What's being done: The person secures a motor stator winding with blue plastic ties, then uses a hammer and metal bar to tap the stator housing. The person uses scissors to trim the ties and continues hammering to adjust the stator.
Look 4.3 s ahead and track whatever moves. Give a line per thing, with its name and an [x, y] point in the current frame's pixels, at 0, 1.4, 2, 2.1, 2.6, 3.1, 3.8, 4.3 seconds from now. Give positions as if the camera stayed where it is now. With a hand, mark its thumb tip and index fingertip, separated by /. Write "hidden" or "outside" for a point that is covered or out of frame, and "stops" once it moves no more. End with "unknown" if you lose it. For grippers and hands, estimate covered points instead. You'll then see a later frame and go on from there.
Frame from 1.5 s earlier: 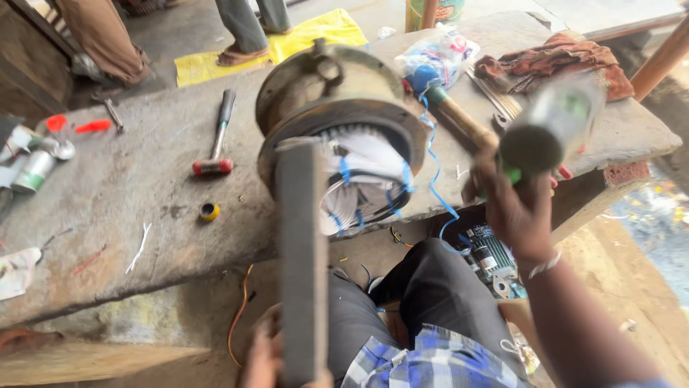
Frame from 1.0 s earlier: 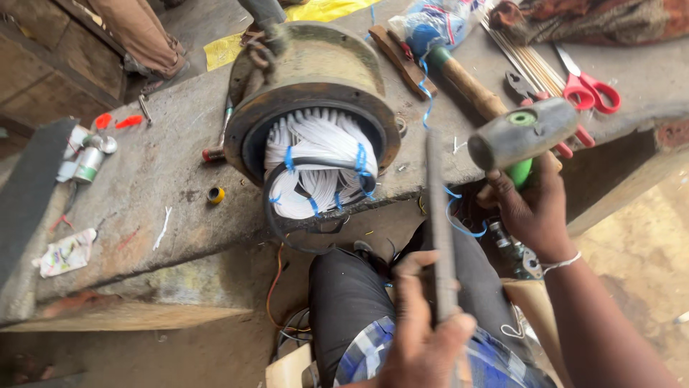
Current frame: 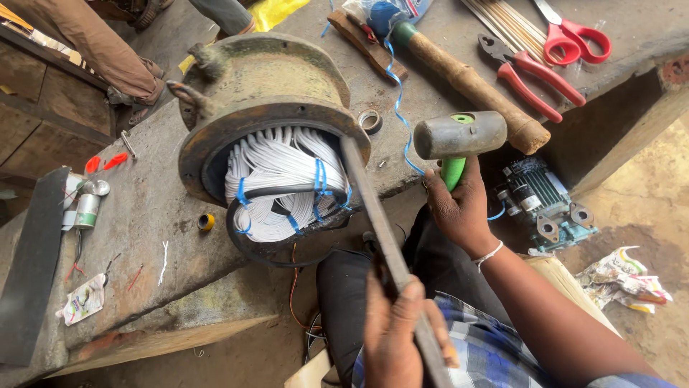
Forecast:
flat metal bar: [392, 264] [398, 281] [408, 288] [411, 288] [432, 261] [421, 270] [407, 280] [394, 305]
green-handled hammer: [458, 154] [474, 156] [414, 179] [450, 164] [425, 56] [499, 75] [464, 166] [493, 234]
left hand: [417, 285]/[396, 248] [416, 272]/[409, 263] [418, 267]/[389, 233] [418, 265]/[389, 233] [431, 243]/[447, 239] [447, 213]/[463, 218] [407, 271]/[412, 260] [381, 276]/[402, 281]
right hand: [430, 173]/[443, 154] [432, 174]/[448, 161] [405, 198]/[412, 180] [422, 187]/[433, 174] [409, 99]/[412, 79] [461, 165]/[460, 141] [464, 186]/[459, 152] [497, 228]/[506, 218]

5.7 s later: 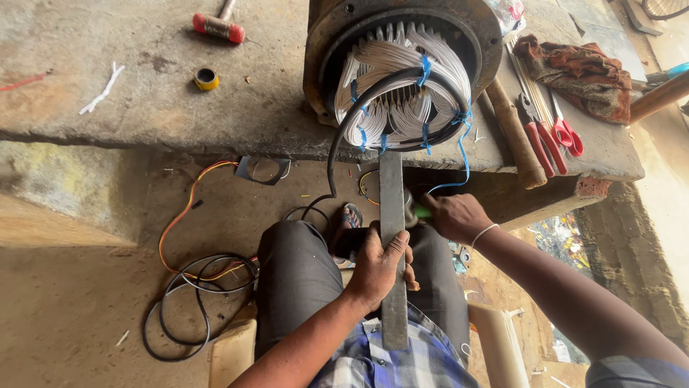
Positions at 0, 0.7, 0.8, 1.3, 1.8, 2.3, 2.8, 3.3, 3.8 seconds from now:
flat metal bar: [393, 248] [402, 243] [410, 246] [390, 247] [394, 250] [370, 252] [374, 256] [381, 257] [372, 262]
green-handled hammer: [418, 211] [413, 212] [418, 182] [403, 185] [400, 187] [391, 194] [355, 183] [354, 191] [358, 193]
left hand: [404, 233]/[400, 236] [420, 224]/[411, 223] [424, 226]/[415, 223] [408, 233]/[404, 241] [409, 235]/[406, 241] [389, 239]/[385, 245] [388, 243]/[382, 243] [390, 246]/[384, 228] [383, 257]/[378, 236]
right hand: [422, 224]/[425, 199] [421, 219]/[424, 214] [424, 205]/[426, 191] [410, 210]/[410, 187] [398, 207]/[402, 186] [392, 209]/[394, 186] [383, 215]/[385, 190] [377, 216]/[382, 206] [376, 208]/[377, 197]

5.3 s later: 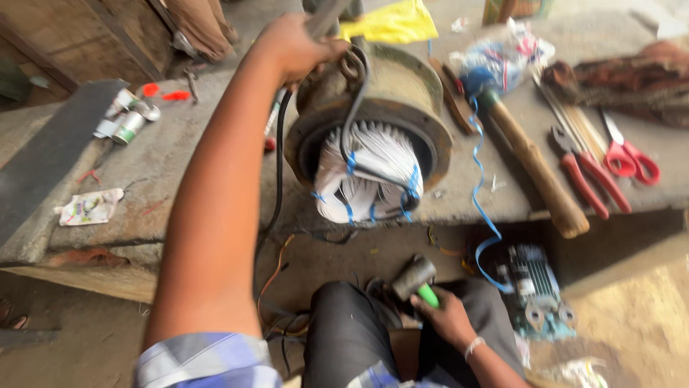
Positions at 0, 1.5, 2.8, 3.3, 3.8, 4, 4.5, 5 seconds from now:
flat metal bar: [326, 15] [444, 341] hidden hidden hidden [439, 303] [357, 311] [367, 313]
green-handled hammer: [422, 288] [479, 317] hidden hidden hidden [491, 292] [499, 282] [449, 268]
black stator power cable: [286, 99] [285, 181] stops
red-handled pliers: [585, 170] [585, 170] [222, 283] hidden hidden hidden hidden hidden
left hand: [344, 52]/[322, 35] [528, 276]/[517, 253] [219, 307]/[215, 280] [142, 225]/[147, 217] [413, 341]/[418, 302] [406, 365]/[404, 333] [349, 348]/[352, 334] [368, 326]/[376, 307]
right hand: [409, 297]/[420, 292] [470, 305]/[462, 294] [468, 273]/[457, 267] unknown

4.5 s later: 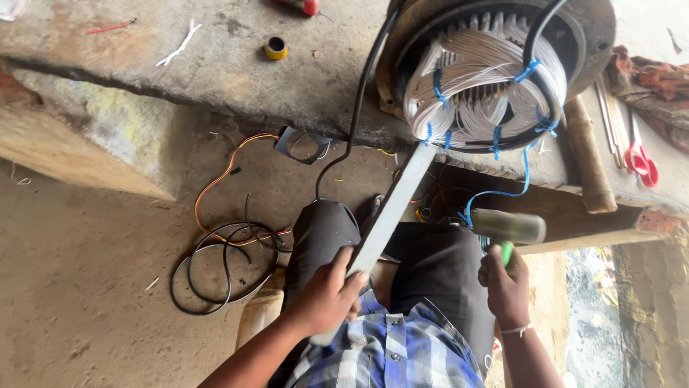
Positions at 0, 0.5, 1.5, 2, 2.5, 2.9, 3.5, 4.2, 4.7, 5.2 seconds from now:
flat metal bar: [377, 239] [395, 244] [394, 240] [403, 214] [411, 187] [395, 236] [406, 241] [433, 226] [433, 239] [452, 232]
green-handled hammer: [507, 239] [460, 216] [381, 199] [407, 208] [435, 218] [460, 227] [378, 136] [348, 172] [348, 140] [286, 149]
left hand: [367, 275]/[362, 260] [399, 257]/[402, 239] [399, 262]/[391, 253] unknown
right hand: [494, 247]/[487, 250] [454, 236]/[465, 223] [418, 221]/[418, 197] unknown

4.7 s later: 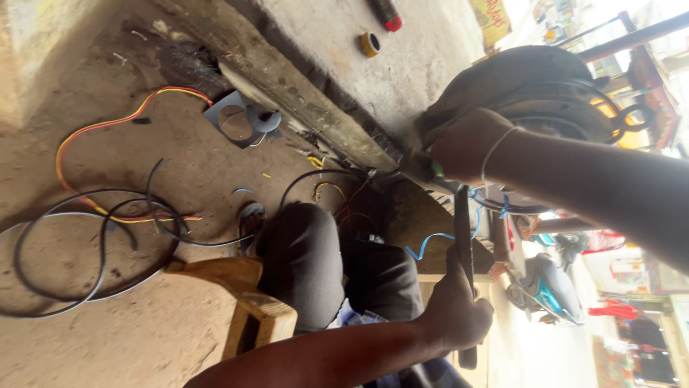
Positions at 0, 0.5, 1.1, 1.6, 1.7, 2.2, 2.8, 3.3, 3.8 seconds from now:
flat metal bar: [464, 269] [474, 266] [468, 265] [473, 258] [462, 256] [432, 246] [433, 268] [407, 266] [418, 271]
green-handled hammer: [428, 168] [400, 160] [439, 159] [446, 145] [456, 132] [548, 242] [385, 205] [357, 256] [362, 262]
left hand: [479, 301]/[446, 240] [499, 299]/[453, 244] [487, 309]/[449, 246] [486, 304]/[452, 234] [480, 305]/[449, 237] [438, 289]/[432, 243] [447, 291]/[434, 280] [416, 287]/[406, 278] [427, 287]/[415, 287]
right hand: [403, 172]/[416, 160] [395, 155]/[374, 135] [417, 143]/[401, 141] [450, 133]/[432, 120] [470, 127]/[448, 112] [520, 242]/[524, 236] [375, 237]/[382, 224] [366, 249]/[364, 244] [369, 250]/[370, 245]

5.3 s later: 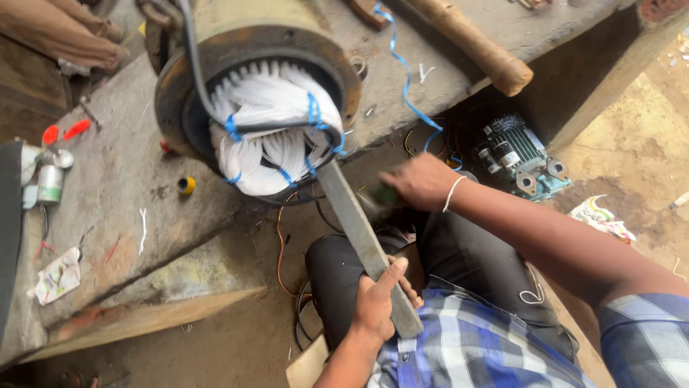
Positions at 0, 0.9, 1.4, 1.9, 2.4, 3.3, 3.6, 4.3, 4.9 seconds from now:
flat metal bar: [369, 248] [376, 245] [362, 255] [390, 228] [401, 221] [408, 217] [387, 232] [407, 249] [208, 237]
green-handled hammer: [382, 198] [401, 210] [363, 185] [432, 152] [411, 128] [421, 92] [418, 73] [441, 141] [464, 41]
left hand: [401, 262]/[400, 262] [408, 260]/[388, 252] [379, 270]/[379, 272] [416, 248]/[413, 249] [428, 234]/[429, 250] [425, 223]/[440, 240] [388, 248]/[412, 233] [420, 316]/[423, 268] [116, 351]/[120, 290]
right hand: [395, 195]/[390, 182] [402, 196]/[399, 189] [392, 187]/[375, 173] [414, 161]/[418, 157] [389, 144]/[401, 132] [393, 118]/[408, 84] [414, 109]/[419, 77] [407, 150]/[421, 139] [449, 68]/[452, 37]

